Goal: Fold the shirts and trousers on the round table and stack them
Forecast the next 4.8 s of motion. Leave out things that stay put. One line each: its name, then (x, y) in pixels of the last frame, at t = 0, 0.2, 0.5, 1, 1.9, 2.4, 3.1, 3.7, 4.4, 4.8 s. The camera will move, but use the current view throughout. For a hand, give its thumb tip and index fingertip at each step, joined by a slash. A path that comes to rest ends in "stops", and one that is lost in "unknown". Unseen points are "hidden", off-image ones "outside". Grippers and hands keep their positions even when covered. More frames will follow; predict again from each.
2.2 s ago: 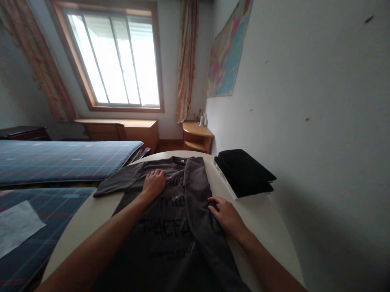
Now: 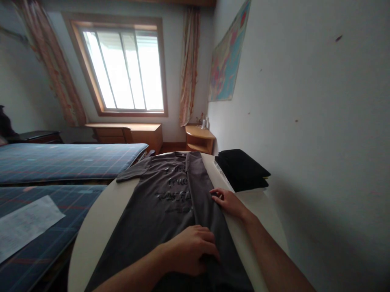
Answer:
left hand: (206, 267)/(219, 262) (208, 277)/(216, 265) (213, 274)/(220, 266) outside/(228, 285) (191, 260)/(194, 259) outside/(198, 281) (205, 285)/(202, 280) (200, 284)/(214, 261) (228, 257)/(243, 258) (245, 278)/(246, 275)
right hand: (213, 197)/(210, 193) (215, 196)/(211, 193) (215, 197)/(213, 194) (213, 198)/(212, 200) (195, 205)/(191, 205) (196, 205)/(192, 205) (194, 215)/(185, 209) (206, 196)/(204, 190) (212, 192)/(208, 190) (214, 193)/(212, 192)

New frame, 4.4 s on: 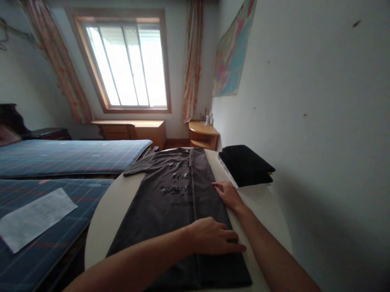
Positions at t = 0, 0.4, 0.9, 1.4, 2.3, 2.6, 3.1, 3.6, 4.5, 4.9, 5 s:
dark gray T-shirt with black lettering: (179, 200) (181, 203) (187, 210) (187, 209) (187, 209) (187, 209) (186, 208) (182, 206) stops
left hand: (230, 246)/(245, 247) (247, 265)/(248, 263) (227, 240)/(233, 239) (205, 236)/(211, 209) (138, 172)/(137, 166) (162, 175)/(169, 169) (156, 179)/(160, 175) (152, 178)/(155, 174) (153, 175)/(156, 174) (162, 176)/(168, 176) (164, 177)/(169, 177)
right hand: (216, 186)/(212, 184) (218, 187)/(216, 187) (223, 186)/(219, 183) (225, 187)/(220, 183) (221, 187)/(218, 183) (221, 187)/(217, 183) (208, 186)/(204, 182) (174, 174)/(171, 174) (167, 172)/(167, 172) (169, 165)/(171, 161) (168, 166)/(172, 160)

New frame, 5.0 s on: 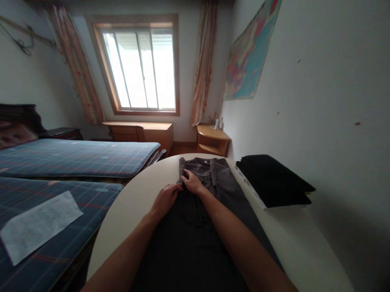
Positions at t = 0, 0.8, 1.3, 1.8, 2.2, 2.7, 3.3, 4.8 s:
dark gray T-shirt with black lettering: (200, 225) (202, 217) (205, 215) (210, 215) (212, 216) (214, 217) (216, 219) (222, 227)
left hand: (177, 191)/(183, 191) (177, 197)/(185, 195) (182, 190)/(182, 188) (196, 213)/(205, 203) (197, 214)/(209, 207) (195, 212)/(205, 216) (202, 227)/(220, 226) (191, 207)/(195, 201)
right hand: (181, 176)/(184, 169) (183, 171)/(183, 164) (183, 164)/(183, 160) (197, 171)/(196, 167) (201, 170)/(199, 164) unknown

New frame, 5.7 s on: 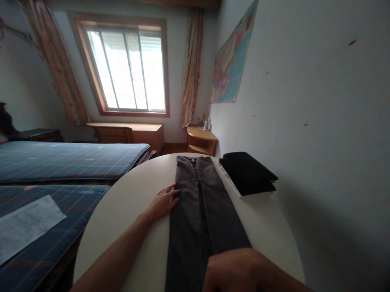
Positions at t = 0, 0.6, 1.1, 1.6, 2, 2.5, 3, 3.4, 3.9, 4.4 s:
left hand: (177, 199)/(180, 191) (198, 233)/(208, 233) (205, 258)/(216, 232) (193, 213)/(194, 198) (186, 204)/(188, 198) (178, 199)/(180, 191) (178, 198)/(177, 188) (180, 201)/(181, 187) (185, 206)/(187, 191) (182, 200)/(184, 190)
right hand: outside (196, 199)/(197, 202) (200, 201)/(200, 186) (198, 204)/(195, 194) (200, 205)/(196, 195) (198, 210)/(195, 201) (194, 182)/(191, 180) (189, 178)/(188, 174) (185, 175)/(187, 169) (190, 181)/(192, 173)

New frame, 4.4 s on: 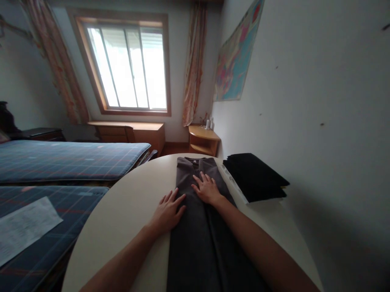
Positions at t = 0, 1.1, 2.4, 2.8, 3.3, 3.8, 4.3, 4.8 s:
dark gray T-shirt with black lettering: (204, 215) (200, 209) (206, 228) (205, 227) (207, 245) (202, 208) (200, 209) (201, 262)
left hand: (183, 207)/(185, 195) (178, 192)/(179, 185) outside outside outside/(187, 289) (178, 191)/(182, 180) (174, 258)/(186, 249) outside
right hand: (192, 185)/(194, 176) (198, 185)/(200, 176) outside outside outside (222, 195)/(215, 185) (220, 258)/(210, 244) outside

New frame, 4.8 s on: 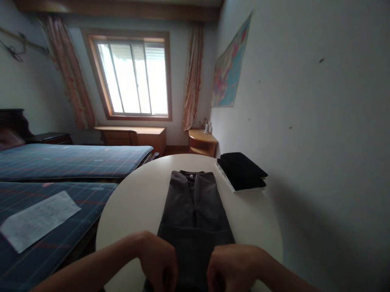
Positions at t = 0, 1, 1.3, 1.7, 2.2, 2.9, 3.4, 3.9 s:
dark gray T-shirt with black lettering: (194, 223) (194, 218) (194, 213) stops
left hand: outside (174, 176)/(178, 171) (172, 174)/(176, 171) (175, 173)/(179, 173) (185, 178)/(186, 177) (184, 175)/(187, 173) (187, 175)/(190, 175) (193, 181)/(192, 177)
right hand: outside (198, 193)/(198, 195) (199, 194)/(198, 194) (199, 194)/(198, 194) (199, 194)/(198, 195) (191, 208)/(185, 197) stops

